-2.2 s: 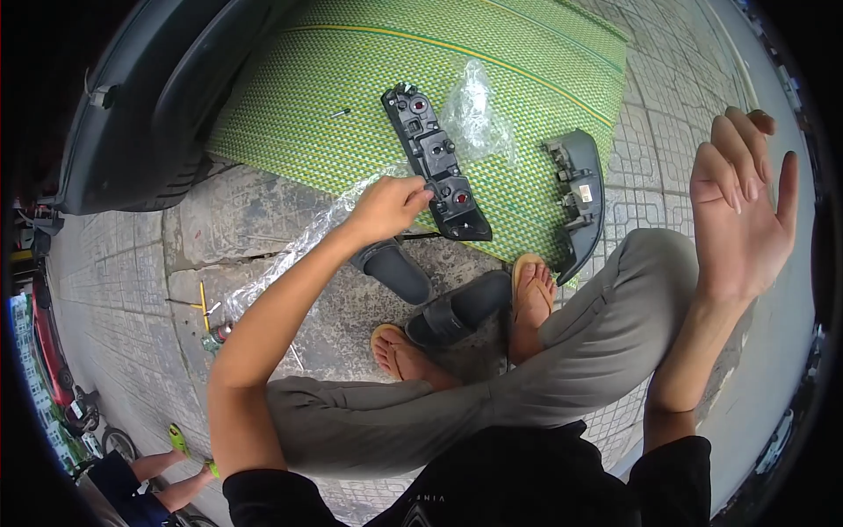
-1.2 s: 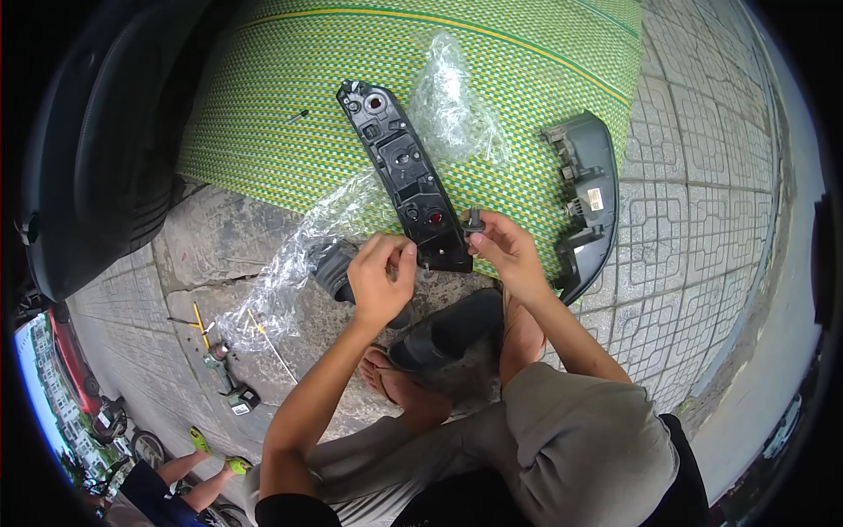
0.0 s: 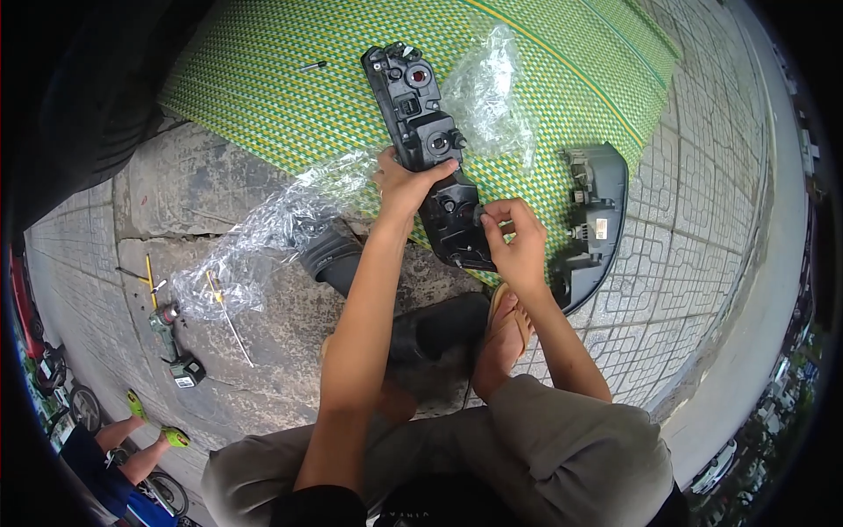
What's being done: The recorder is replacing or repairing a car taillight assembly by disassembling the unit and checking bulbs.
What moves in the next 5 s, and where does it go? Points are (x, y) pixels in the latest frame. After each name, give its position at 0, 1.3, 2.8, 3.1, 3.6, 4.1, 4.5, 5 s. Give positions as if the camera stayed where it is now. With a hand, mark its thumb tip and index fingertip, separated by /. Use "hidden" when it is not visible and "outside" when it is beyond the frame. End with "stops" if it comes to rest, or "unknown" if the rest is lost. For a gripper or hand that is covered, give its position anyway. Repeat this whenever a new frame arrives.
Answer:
glossy black taillight assembly: (429, 148) (472, 141) (468, 156) (454, 160) (326, 136) (288, 188) (274, 130) (368, 162)
small dark bulb socket: (479, 215) (523, 217) (529, 253) (518, 253) (511, 245) (486, 239) (517, 243) (374, 293)
left hand: (454, 165)/(391, 153) (491, 159)/(437, 143) (497, 172)/(378, 119) (479, 179)/(362, 121) (444, 210)/(308, 158) (400, 227)/(260, 168) (402, 202)/(270, 152) (358, 166)/(384, 143)
right hand: (489, 218)/(492, 213) (529, 215)/(534, 215) (534, 255)/(542, 272) (520, 255)/(537, 262) (527, 242)/(525, 261) (507, 230)/(486, 273) (554, 236)/(521, 263) (531, 234)/(521, 230)

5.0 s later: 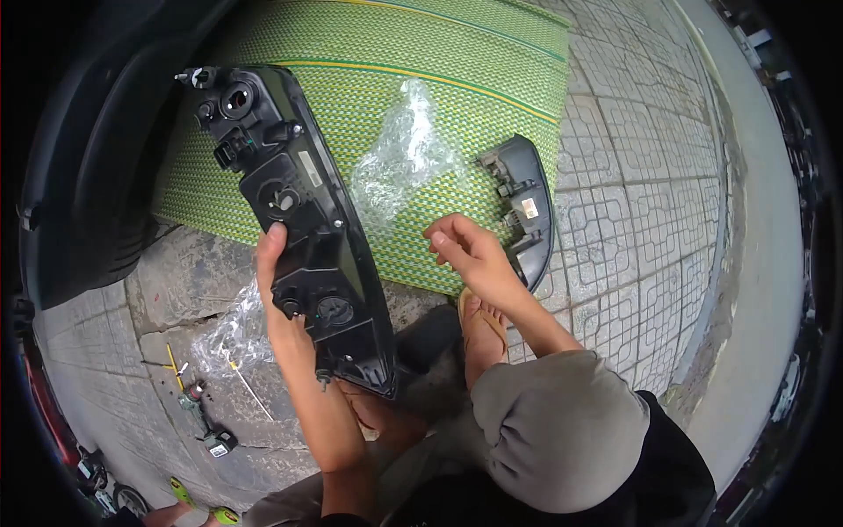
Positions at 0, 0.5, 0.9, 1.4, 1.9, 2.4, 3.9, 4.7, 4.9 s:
glossy black taillight assembly: (300, 217) (362, 199) (360, 195) (341, 219) stops
dusty gray taillight assembly with white label: (526, 208) (529, 223) (523, 219) (491, 172) (433, 170) (460, 187) (540, 207) (520, 203) (519, 263)
small dark bulb socket: (335, 311) (381, 248) (375, 246) (371, 245) (365, 244) (365, 244) hidden hidden hidden
amber bulb with socket: hidden hidden hidden (501, 208) (456, 219) (414, 232) (404, 197) (386, 191) (395, 193)
clear bulb with socket: hidden hidden hidden (452, 144) (376, 151) hidden hidden hidden hidden
left hand: (296, 222)/(318, 205) (362, 202)/(347, 200) (356, 203)/(335, 207) (367, 194)/(370, 192) (417, 231)/(440, 209) (429, 234)/(421, 209) (387, 206)/(399, 223) (349, 216)/(385, 240) (354, 215)/(391, 246)
right hand: (449, 237)/(445, 238) (536, 238)/(550, 236) (522, 240)/(560, 225) (501, 260)/(563, 207) (469, 275)/(540, 199) (475, 245)/(510, 181) (548, 223)/(534, 219) (540, 204)/(559, 188) (526, 190)/(532, 163)

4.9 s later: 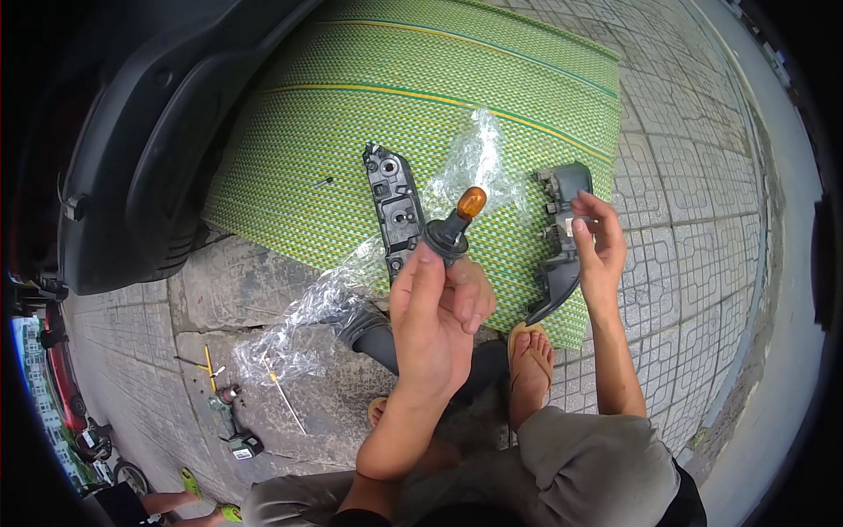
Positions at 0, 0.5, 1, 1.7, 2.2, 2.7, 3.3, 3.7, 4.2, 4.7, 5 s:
glossy black taillight assembly: (398, 211) (398, 211) (398, 211) (398, 211) (398, 211) (398, 211) (398, 211) (398, 211) (398, 211) (383, 240) (393, 235)
small dark bulb socket: (412, 272) (412, 272) (412, 272) (412, 272) (412, 272) (412, 272) (412, 272) (412, 272) (412, 272) (427, 266) (436, 263)
amber bulb with socket: (454, 227) (401, 174) hidden hidden hidden hidden hidden hidden (402, 189) (387, 197) (425, 198)
left hand: (414, 246)/(448, 278) (369, 217)/(404, 291) unknown
right hand: (573, 223)/(579, 196) (408, 252)/(372, 159) unknown

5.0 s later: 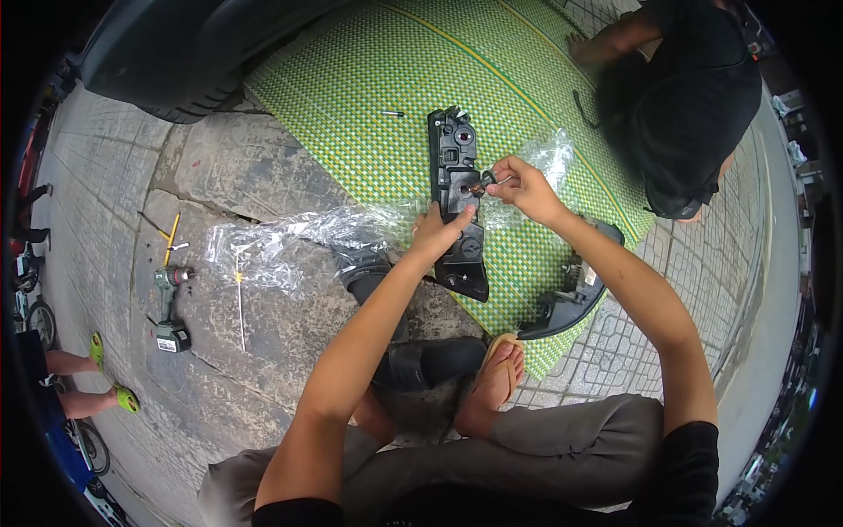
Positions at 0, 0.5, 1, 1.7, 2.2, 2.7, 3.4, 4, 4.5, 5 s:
glossy black taillight assembly: (457, 202) (460, 200) (475, 194) (486, 178) (502, 179) (521, 213) (542, 173) (573, 203) (466, 198) (461, 186)
small dark bulb socket: (470, 246) (479, 248) (501, 247) (525, 242) (556, 275) (578, 329) hidden hidden (492, 277) (471, 228)
amber bulb with socket: (483, 183) (484, 187) (499, 190) (516, 179) (527, 170) (527, 174) (516, 143) (510, 146) (455, 173) (444, 173)
left hand: (470, 208)/(438, 201) (472, 208)/(447, 194) (487, 210)/(447, 185) (499, 199)/(456, 168) (509, 194)/(448, 144) (508, 203)/(439, 143) (500, 189)/(372, 123) (494, 195)/(365, 122) (446, 194)/(404, 157) (435, 184)/(429, 177)
right hand: (484, 192)/(489, 173) (486, 196)/(504, 184) (492, 194)/(514, 188) (514, 190)/(517, 175) (544, 180)/(543, 174) (536, 193)/(557, 191) (517, 171)/(548, 165) (497, 156)/(534, 159) (593, 174)/(611, 177) (581, 264)/(580, 271)

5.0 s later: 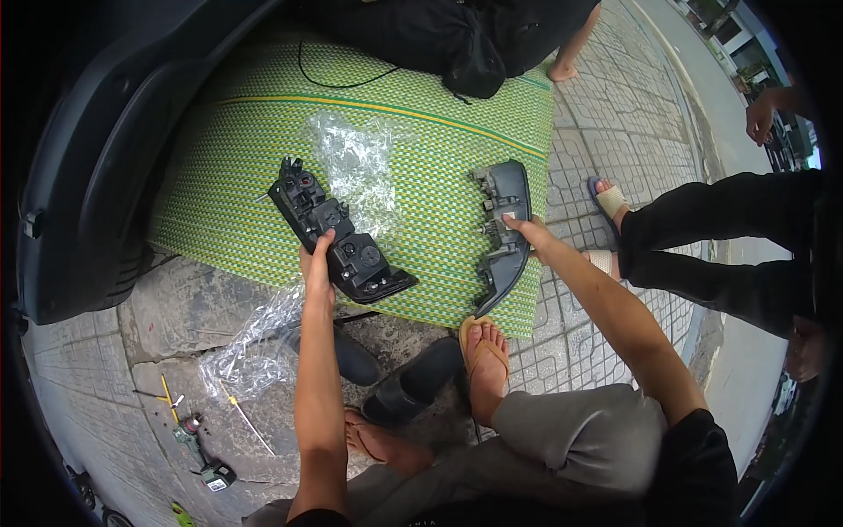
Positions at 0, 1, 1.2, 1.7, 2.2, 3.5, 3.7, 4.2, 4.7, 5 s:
glossy black taillight assembly: (332, 231) (275, 243) stops
dusty gray taillight assembly with white label: (506, 231) (459, 169) (363, 193) (297, 215) (315, 236) (504, 219) (477, 259) stops
clear bulb with socket: hidden hidden (320, 197) (244, 240) hidden (246, 243) (279, 229) (313, 224) (330, 224) (328, 226)
left hand: (330, 233)/(327, 228) (338, 210)/(347, 201) (354, 223)/(329, 193) (271, 223)/(249, 218) (248, 262)/(256, 241) (229, 285)/(224, 271) (266, 267)/(245, 253) (309, 258)/(304, 247) (326, 268)/(345, 273) (328, 269)/(347, 281)
right hand: (505, 214)/(514, 219) (473, 236)/(510, 164) (445, 282)/(484, 150) (408, 347)/(434, 161) (396, 324)/(409, 174) (503, 201)/(513, 189) (460, 181)/(455, 159) (350, 206)/(305, 159) (355, 208)/(316, 157) (352, 205)/(314, 156)

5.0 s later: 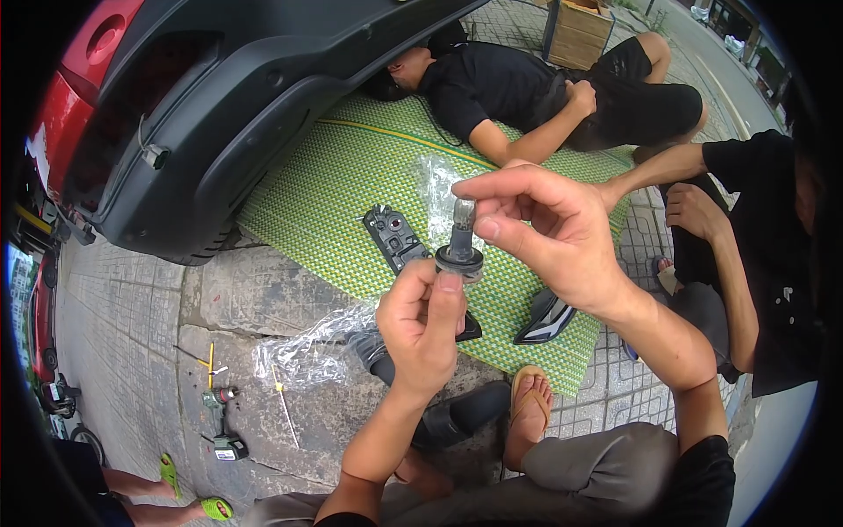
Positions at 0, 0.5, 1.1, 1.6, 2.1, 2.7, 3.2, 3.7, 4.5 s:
glossy black taillight assembly: (404, 248) (404, 248) (404, 248) (404, 248) (404, 248) (391, 259) (385, 252) (377, 232) (403, 248)
clear bulb with socket: (460, 242) (469, 243) (471, 242) (472, 244) (499, 225) (413, 219) (411, 218) (425, 213) (443, 224)
left hand: (450, 274)/(458, 289) (458, 273)/(469, 283) (456, 272)/(461, 275) (458, 268)/(467, 273) (412, 245)/(413, 249) (395, 232)/(379, 235) (405, 231)/(388, 236) (419, 228)/(376, 225) (428, 242)/(351, 222)
right hand: (484, 230)/(464, 189) (489, 230)/(470, 187) (492, 233)/(473, 193) (491, 237)/(472, 193) (491, 241)/(486, 222) (424, 218)/(416, 211) (425, 218)/(416, 213) (433, 216)/(433, 211) (446, 210)/(448, 209)

